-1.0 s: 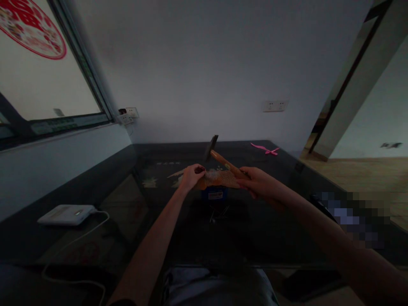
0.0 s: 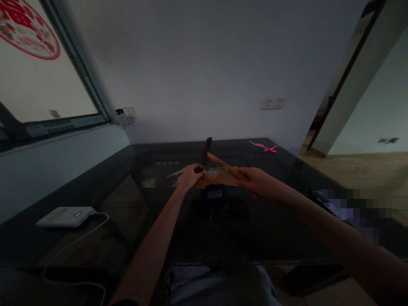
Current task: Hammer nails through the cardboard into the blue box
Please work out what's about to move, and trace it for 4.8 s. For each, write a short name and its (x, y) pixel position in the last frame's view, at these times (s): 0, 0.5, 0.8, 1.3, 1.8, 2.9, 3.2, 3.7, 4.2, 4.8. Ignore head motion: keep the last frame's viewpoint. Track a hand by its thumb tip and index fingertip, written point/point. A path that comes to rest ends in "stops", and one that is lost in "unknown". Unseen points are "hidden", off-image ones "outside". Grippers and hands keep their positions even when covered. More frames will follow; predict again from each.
wooden-handled hammer: (228, 167) (227, 171) (234, 168) (244, 171) (248, 171) stops
small metal nail: (211, 215) (211, 215) (211, 215) (211, 215) (211, 215) (208, 215) (207, 212) (204, 195) (198, 175) (209, 169)
left hand: (204, 172)/(204, 171) (204, 172)/(204, 171) (205, 172)/(205, 169) (201, 169)/(201, 166) (216, 207)/(220, 206) (207, 218)/(207, 218) (206, 216)/(207, 216) (205, 196)/(205, 191) (200, 174)/(198, 173) (209, 168)/(208, 167)
right hand: (234, 184)/(233, 182) (233, 186)/(231, 183) (237, 185)/(234, 180) (244, 186)/(242, 185) stops

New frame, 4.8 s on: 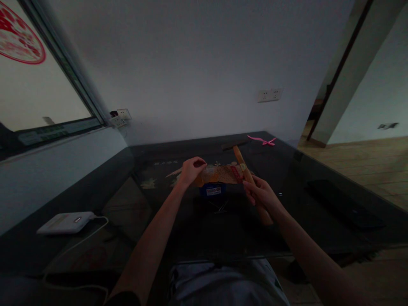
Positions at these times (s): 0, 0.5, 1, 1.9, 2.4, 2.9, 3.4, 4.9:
wooden-handled hammer: (244, 167) (243, 168) (238, 166) (226, 161) (225, 163) (227, 162) (225, 166) (238, 166)
right hand: (242, 182)/(242, 181) (242, 182)/(242, 181) (239, 181)/(238, 179) (236, 178)/(237, 177) (236, 178)/(236, 178) (236, 179)/(235, 178) (236, 180)/(233, 177) (240, 184)/(236, 179)

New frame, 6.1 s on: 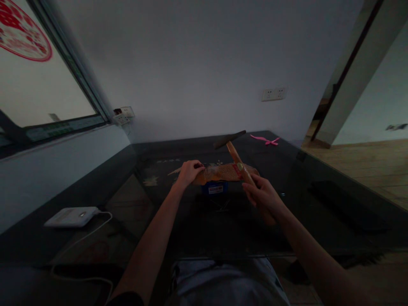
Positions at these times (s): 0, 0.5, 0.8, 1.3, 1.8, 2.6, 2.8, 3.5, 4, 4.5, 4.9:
small metal nail: hidden hidden hidden hidden hidden hidden hidden (222, 203) (220, 196) (211, 160) (210, 165)
left hand: (204, 168)/(203, 168) (205, 169)/(204, 167) (205, 167)/(205, 165) (204, 168)/(205, 167) (215, 180)/(218, 178) (211, 203)/(215, 203) (211, 203)/(217, 202) (222, 206)/(223, 202) (218, 196)/(219, 195) (211, 159)/(211, 158) (209, 164)/(210, 163)

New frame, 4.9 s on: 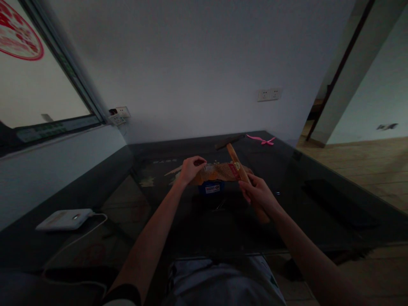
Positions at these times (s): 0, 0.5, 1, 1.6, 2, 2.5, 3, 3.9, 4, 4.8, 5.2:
wooden-handled hammer: (238, 167) (237, 166) (230, 161) (230, 163) (230, 162) (229, 164) (233, 163) (244, 164) stops
left hand: (205, 164)/(206, 163) (205, 165)/(206, 164) (205, 167)/(205, 166) (205, 168)/(205, 167) (205, 168)/(205, 167) (205, 168)/(206, 167) (206, 168)/(206, 164) (219, 212)/(219, 207) (220, 213)/(219, 208) (218, 209)/(218, 208) (221, 206)/(225, 204)
right hand: (238, 182)/(237, 179) (237, 182)/(236, 180) (235, 177)/(235, 175) (236, 177)/(237, 176) (236, 178)/(235, 176) (237, 179)/(233, 176) (237, 180)/(234, 174) (243, 180)/(245, 180) (243, 180)/(246, 180) (244, 179)/(243, 177) (243, 179)/(243, 178)

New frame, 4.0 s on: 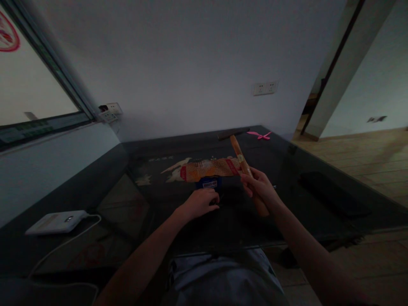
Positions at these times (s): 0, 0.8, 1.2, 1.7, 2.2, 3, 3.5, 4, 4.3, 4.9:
wooden-handled hammer: (241, 159) (242, 159) (242, 158) (241, 161) (239, 161) (234, 163) (233, 151) (227, 151) (227, 158) (227, 163)
small metal nail: hidden hidden (211, 199) (199, 155) (205, 161) (204, 161) (204, 164) (204, 163) (204, 164) hidden
left hand: (218, 208)/(217, 204) (216, 205)/(216, 204) (219, 202)/(222, 199) (201, 152)/(200, 152) (204, 159)/(204, 159) (203, 160)/(204, 159) (204, 163)/(205, 162) stops
right hand: (241, 175)/(243, 175) (241, 174)/(240, 172) (240, 174)/(240, 173) (240, 176)/(240, 174) (238, 177)/(239, 176) (235, 179)/(235, 177) (237, 169)/(236, 168) (235, 171)/(236, 170) (235, 175)/(233, 172) (237, 178)/(231, 172)

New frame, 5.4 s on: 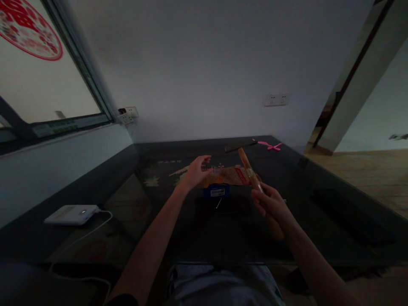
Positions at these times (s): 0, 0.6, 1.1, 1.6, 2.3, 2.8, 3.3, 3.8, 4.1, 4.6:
small metal nail: hidden hidden hidden (226, 201) (227, 186) (216, 162) (217, 165) stops
left hand: (211, 169)/(211, 158) (226, 208)/(230, 207) (219, 211)/(219, 212) (223, 205)/(230, 204) (226, 187)/(228, 186) (216, 161)/(216, 159) (216, 165)/(217, 163) stops

